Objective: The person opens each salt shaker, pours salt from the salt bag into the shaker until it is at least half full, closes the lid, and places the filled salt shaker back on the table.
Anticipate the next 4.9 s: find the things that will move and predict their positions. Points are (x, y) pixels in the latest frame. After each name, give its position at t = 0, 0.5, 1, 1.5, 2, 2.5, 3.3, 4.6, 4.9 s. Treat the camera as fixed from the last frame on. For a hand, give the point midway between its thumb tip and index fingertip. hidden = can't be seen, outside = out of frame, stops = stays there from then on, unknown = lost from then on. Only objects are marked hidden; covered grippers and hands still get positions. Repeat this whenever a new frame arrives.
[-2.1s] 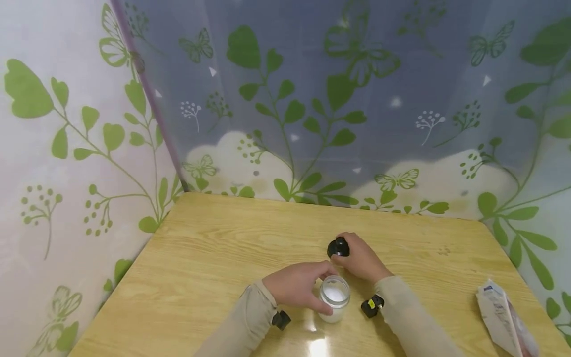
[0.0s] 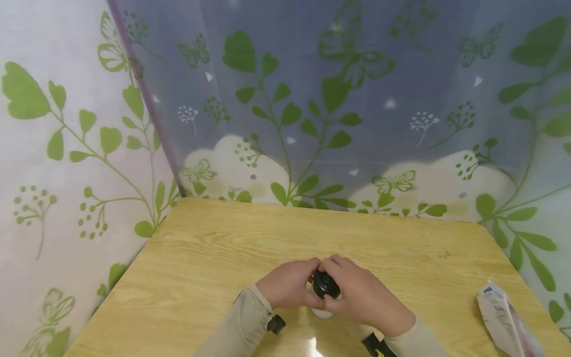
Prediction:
right hand: (320, 282) (324, 281) (321, 276) stops

